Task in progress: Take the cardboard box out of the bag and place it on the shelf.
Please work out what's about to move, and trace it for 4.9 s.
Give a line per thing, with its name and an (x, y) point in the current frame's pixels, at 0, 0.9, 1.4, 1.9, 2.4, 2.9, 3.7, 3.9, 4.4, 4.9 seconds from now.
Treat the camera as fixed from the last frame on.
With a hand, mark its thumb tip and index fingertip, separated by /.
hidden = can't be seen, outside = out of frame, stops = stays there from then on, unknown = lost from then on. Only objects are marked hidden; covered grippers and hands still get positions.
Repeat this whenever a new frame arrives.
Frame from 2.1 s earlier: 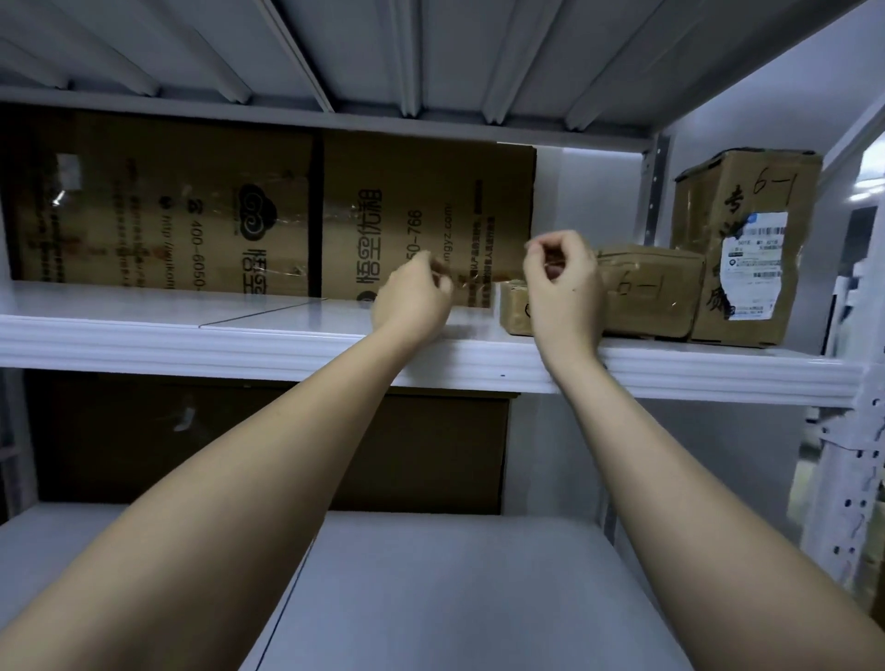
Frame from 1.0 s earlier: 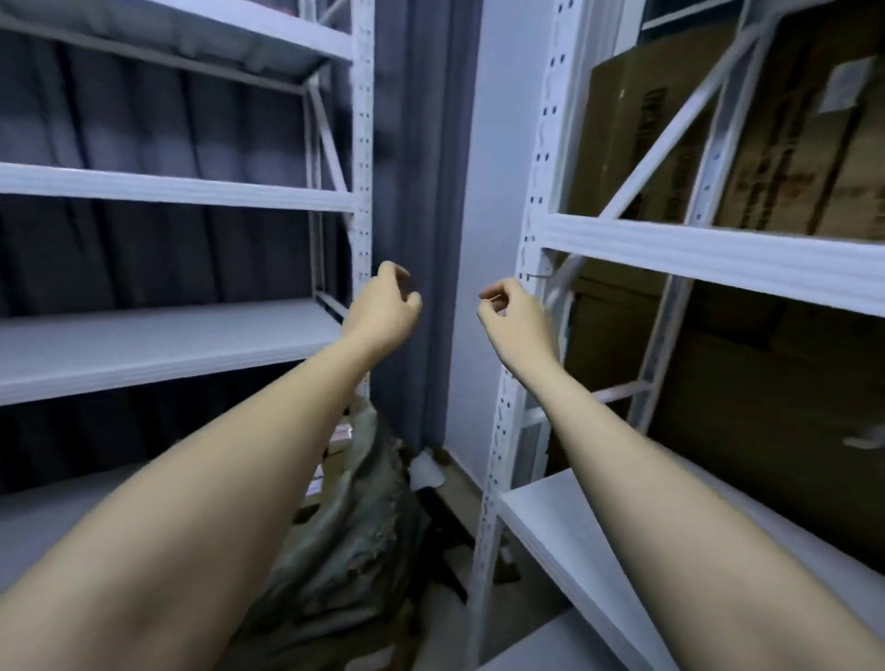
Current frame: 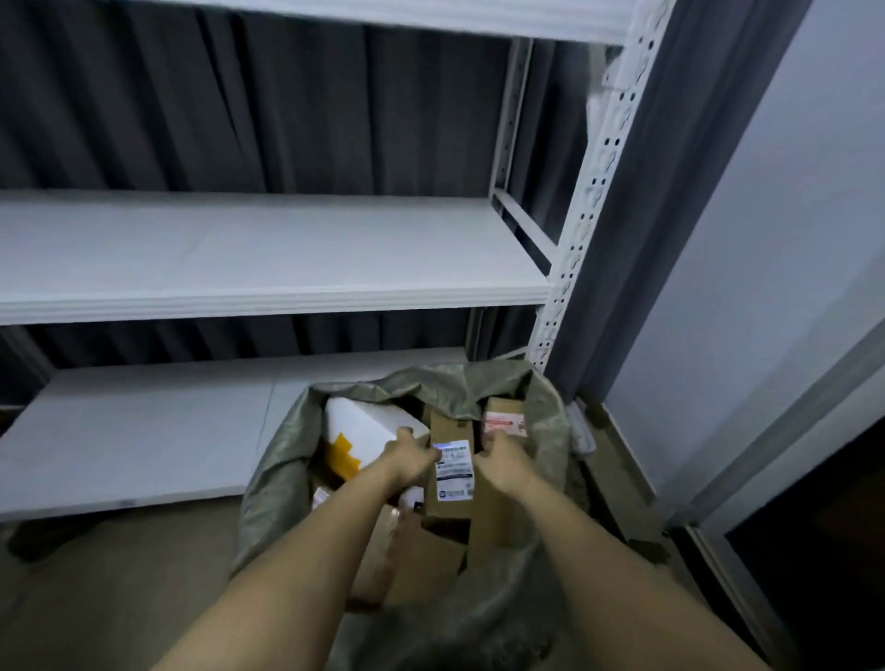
large brown cardboard box marked 6-1: (489, 519) (505, 481) (507, 489) (483, 449) (443, 344) (453, 324) (476, 298) (479, 298) (483, 305) (487, 285)
left hand: (440, 439)/(406, 428) (504, 481)/(483, 490) (500, 471)/(488, 485) (423, 398)/(431, 437) (400, 328)/(412, 334) (442, 388)/(448, 320) (439, 365)/(427, 298) (443, 372)/(426, 302) (390, 263)/(433, 288) (409, 288)/(438, 288)
right hand: (467, 456)/(475, 446) (517, 498)/(549, 508) (530, 474)/(565, 488) (532, 385)/(536, 403) (501, 315)/(480, 333) (551, 331)/(490, 342) (543, 309)/(511, 315) (552, 305)/(501, 314) (557, 276)/(517, 289) (568, 270)/(521, 277)

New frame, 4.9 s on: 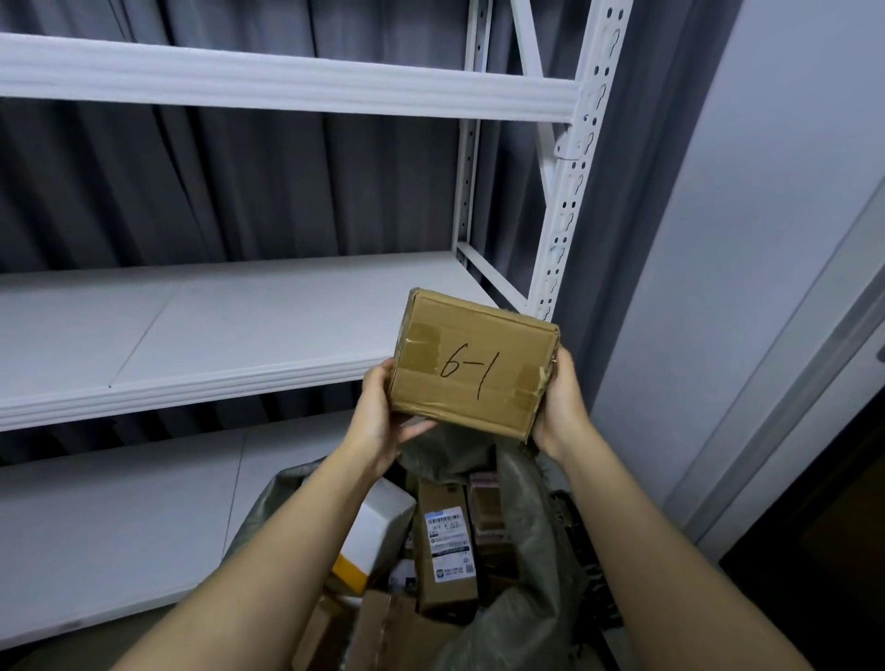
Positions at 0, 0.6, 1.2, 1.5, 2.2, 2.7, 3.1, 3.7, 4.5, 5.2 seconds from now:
large brown cardboard box marked 6-1: (474, 364) (569, 374) outside outside hidden hidden hidden hidden hidden hidden
left hand: (391, 368)/(421, 364) (423, 343)/(464, 370) unknown
right hand: (549, 337)/(504, 346) (654, 386)/(579, 379) unknown

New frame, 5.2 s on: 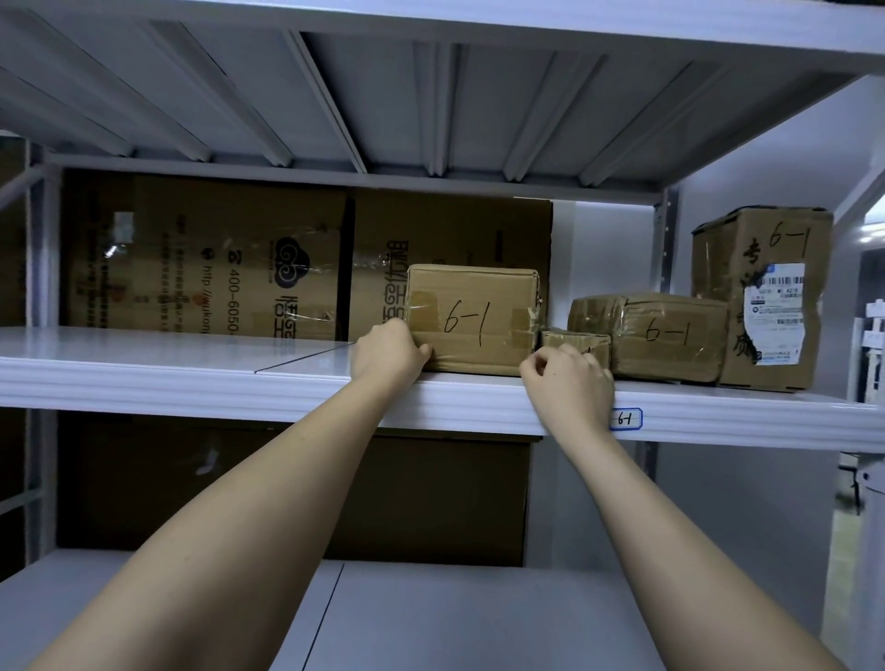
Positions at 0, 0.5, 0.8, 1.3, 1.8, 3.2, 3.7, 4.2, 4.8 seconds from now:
left hand: (425, 343)/(407, 350) (413, 339)/(408, 349) (402, 343)/(406, 348) (336, 327)/(333, 320) outside unknown
right hand: (537, 355)/(535, 366) (531, 355)/(523, 361) (528, 356)/(520, 361) (430, 339)/(426, 346) (12, 358)/(27, 371) outside outside outside outside

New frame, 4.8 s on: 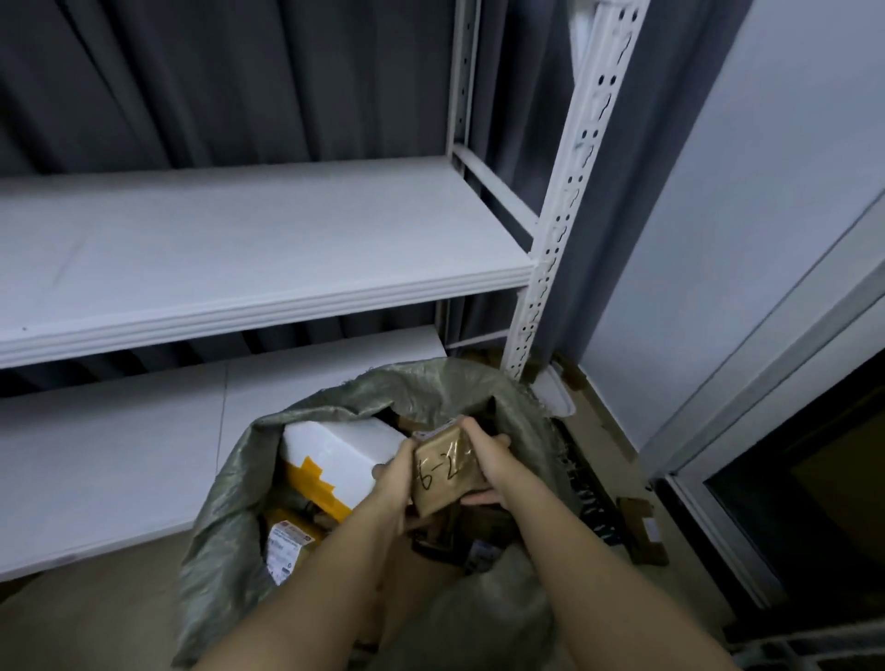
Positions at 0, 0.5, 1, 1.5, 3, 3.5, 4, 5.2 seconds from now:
long narrow cardboard box marked 6-2: (445, 468) (419, 456) (522, 588) hidden hidden hidden hidden hidden
left hand: (420, 439)/(418, 462) (387, 413)/(408, 457) (430, 505)/(492, 535) unknown
right hand: (455, 416)/(477, 440) (447, 396)/(434, 431) (638, 588)/(571, 556) unknown

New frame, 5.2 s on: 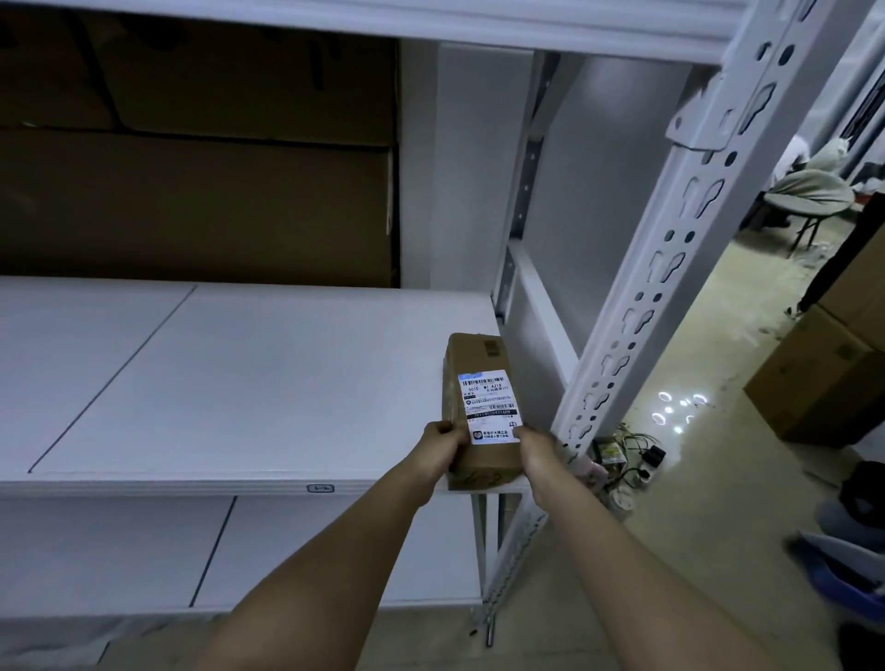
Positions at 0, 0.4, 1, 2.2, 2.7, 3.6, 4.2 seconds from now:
long narrow cardboard box marked 6-2: (483, 410) (481, 389) (482, 375) (488, 389) (445, 404) hidden hidden
left hand: (471, 433)/(461, 426) (464, 423)/(453, 409) (465, 409)/(458, 404) (409, 406)/(419, 416) (85, 430)/(100, 428) outside unknown
right hand: (517, 432)/(504, 429) (509, 406)/(499, 402) (512, 393)/(502, 388) (505, 358)/(502, 356) (203, 378)/(189, 384) outside outside

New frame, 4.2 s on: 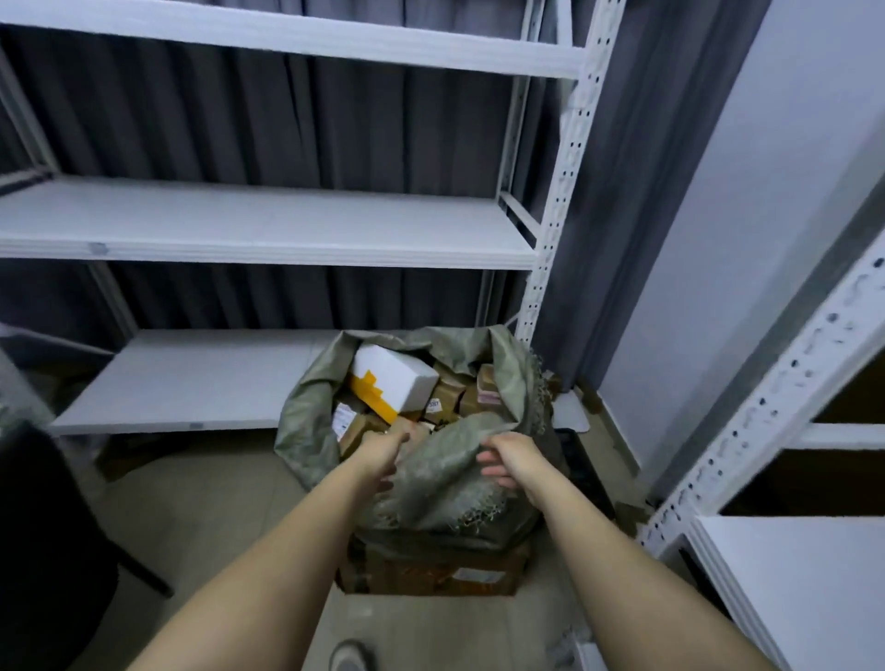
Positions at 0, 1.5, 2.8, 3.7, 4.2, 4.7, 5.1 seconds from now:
small cardboard box with white tape marked 6-1: hidden (432, 448) (443, 298) (443, 270) (513, 297) (631, 441) outside
left hand: (407, 429)/(405, 439) (427, 409)/(423, 423) (422, 304)/(422, 289) (422, 255)/(437, 274) (492, 267)/(508, 294) (614, 376)/(629, 401) outside
right hand: (490, 439)/(481, 442) (453, 429)/(466, 446) (453, 289)/(471, 296) (465, 258)/(471, 252) (548, 288)/(542, 289) (699, 451)/(689, 451) outside

